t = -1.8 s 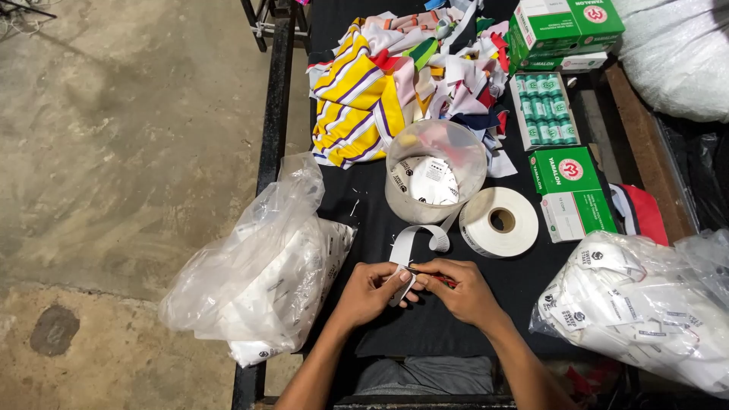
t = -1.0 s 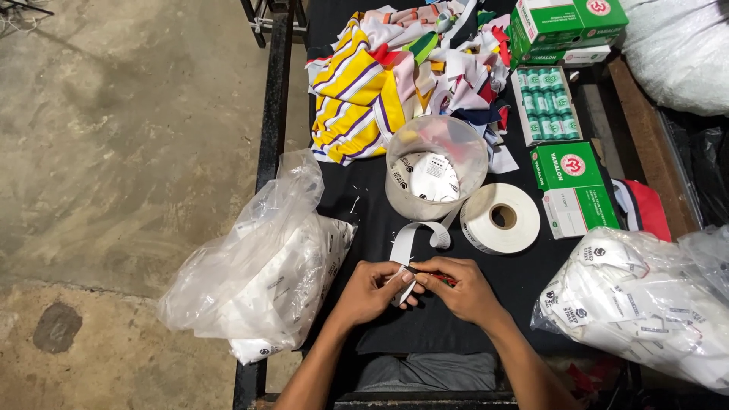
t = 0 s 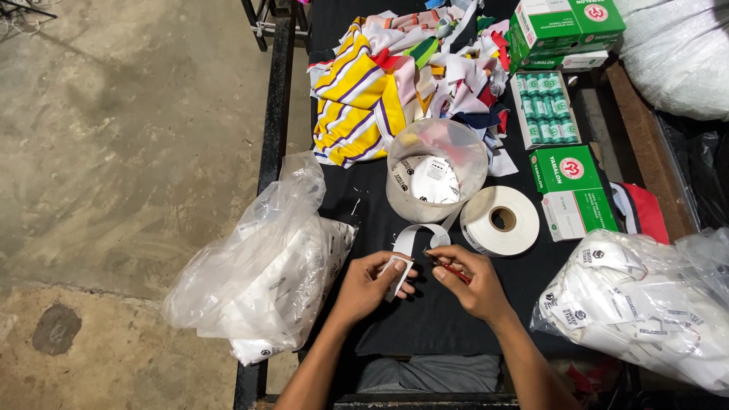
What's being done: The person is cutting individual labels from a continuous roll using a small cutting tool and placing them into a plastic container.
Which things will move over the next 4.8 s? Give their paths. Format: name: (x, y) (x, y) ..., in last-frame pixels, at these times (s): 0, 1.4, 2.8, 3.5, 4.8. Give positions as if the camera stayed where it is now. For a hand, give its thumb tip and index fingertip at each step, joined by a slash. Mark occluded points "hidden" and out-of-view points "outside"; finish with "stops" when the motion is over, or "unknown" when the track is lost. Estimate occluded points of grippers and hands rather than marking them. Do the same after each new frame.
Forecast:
red and green thread snips: (449, 266) (451, 278) (446, 283) (446, 283) (453, 270)
white label strip unwinding from roll: (415, 232) (415, 232) (419, 239) (425, 254) (410, 250)
left hand: (404, 263)/(413, 261) (453, 156)/(457, 153) (391, 251)/(386, 252) (410, 284)/(408, 265) (405, 272)/(407, 259)
right hand: (433, 269)/(427, 256) (428, 279)/(430, 265) (445, 253)/(440, 243) (456, 247)/(450, 220) (446, 266)/(434, 257)

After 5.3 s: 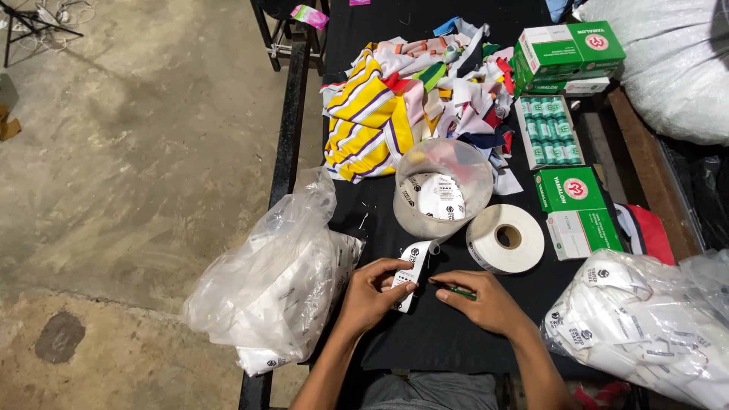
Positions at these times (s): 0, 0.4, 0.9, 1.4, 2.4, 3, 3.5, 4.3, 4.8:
white label strip unwinding from roll: (413, 264) (419, 267) (421, 268) (421, 270) (423, 270) stops
left hand: (415, 285)/(413, 269) (417, 293)/(419, 274) (417, 296)/(420, 275) (418, 297)/(421, 277) (418, 298)/(423, 279) stops

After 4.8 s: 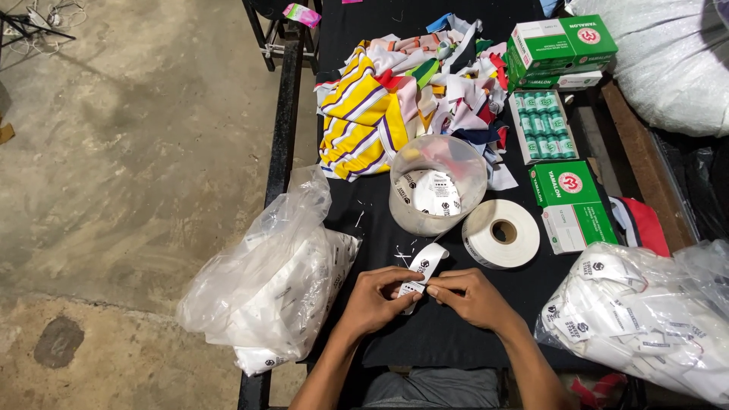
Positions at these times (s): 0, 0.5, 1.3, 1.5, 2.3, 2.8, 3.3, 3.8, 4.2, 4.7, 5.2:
white label strip unwinding from roll: (423, 268) (425, 266) (423, 265) (423, 265) (425, 266) (426, 267) (424, 270) (427, 270) (425, 269) (421, 265) (446, 258)
right hand: (432, 288)/(414, 282) (432, 288)/(415, 281) (432, 290)/(417, 288) (430, 289)/(415, 291) (431, 290)/(421, 298) (429, 290)/(427, 305) (428, 289)/(427, 304) (427, 289)/(425, 304) (427, 288)/(424, 301) (426, 289)/(422, 298) (440, 294)/(430, 287)

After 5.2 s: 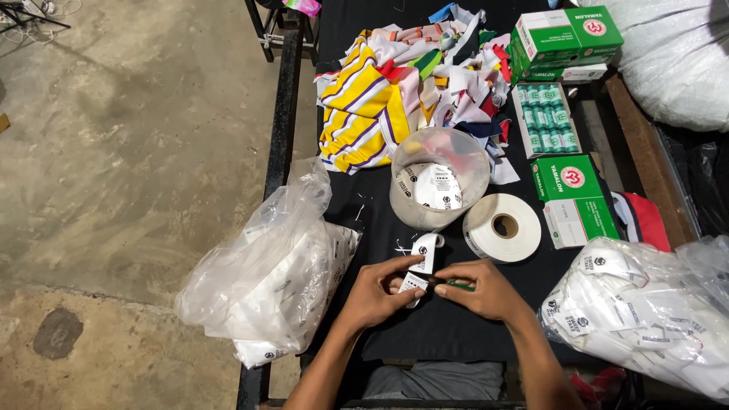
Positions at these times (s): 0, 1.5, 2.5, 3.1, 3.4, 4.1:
red and green thread snips: (453, 282) (459, 317) stops
white label strip unwinding from roll: (425, 252) (425, 252) (425, 252) (425, 252) (453, 249) (420, 268)
cut white printed label: (412, 287) (424, 274) (446, 161) hidden hidden hidden
left hand: (416, 295)/(420, 264) (428, 270)/(428, 265) (441, 162)/(448, 148) (419, 162)/(429, 160) (443, 217)/(456, 213) (412, 265)/(419, 264)
right hand: (441, 288)/(431, 281) (429, 285)/(428, 285) (417, 284)/(415, 283) (421, 284)/(419, 286) (456, 263)/(453, 240) (431, 301)/(413, 296)

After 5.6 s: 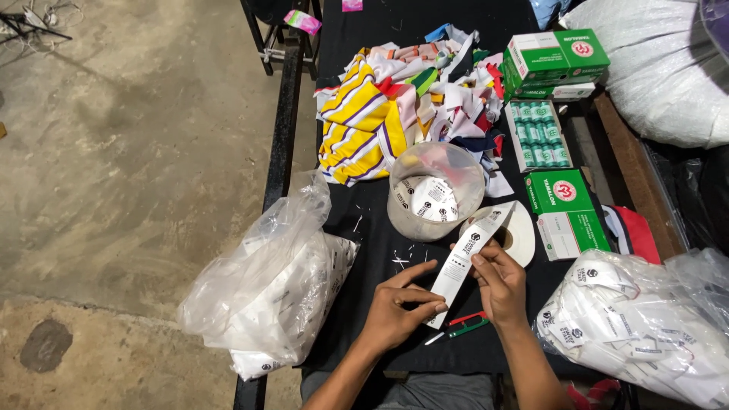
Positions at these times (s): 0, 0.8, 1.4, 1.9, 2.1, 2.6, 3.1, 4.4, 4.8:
white label strip unwinding from roll: (466, 255) (465, 284) (437, 285) (433, 282) (428, 281) (425, 262) stops
left hand: (444, 305)/(444, 296) (435, 320)/(425, 339) (422, 318)/(400, 299) (426, 309)/(413, 319) (419, 295)/(418, 300) (423, 287)/(416, 278) stops
right hand: (475, 258)/(468, 258) (495, 254)/(505, 262) (453, 272)/(460, 242) (447, 272)/(457, 234) (450, 270)/(449, 244) (427, 287)/(435, 278) (423, 286)/(421, 269) (421, 287)/(421, 272) (421, 287)/(419, 279)

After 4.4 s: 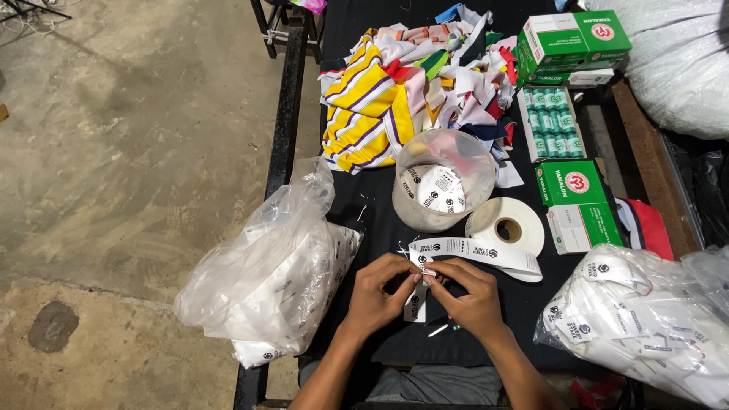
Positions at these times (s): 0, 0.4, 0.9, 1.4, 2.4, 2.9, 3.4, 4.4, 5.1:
red and green thread snips: (451, 322) (451, 322) (451, 322) (451, 322) (451, 322) (451, 322) (451, 322) (451, 297) (449, 290)
left hand: (421, 274)/(421, 270) (421, 276)/(420, 272) (416, 278)/(417, 272) (412, 279)/(412, 276) (414, 276)/(414, 273) (409, 273)/(411, 268) (410, 275)/(406, 259) (412, 276)/(411, 269) (421, 280)/(422, 276)
right hand: (424, 278)/(425, 264) (425, 278)/(423, 271) (426, 278)/(425, 269) (425, 279)/(423, 273) (427, 277)/(426, 273) (428, 280)/(427, 270) (447, 314)/(446, 306) (440, 284)/(450, 284) (427, 284)/(427, 277)

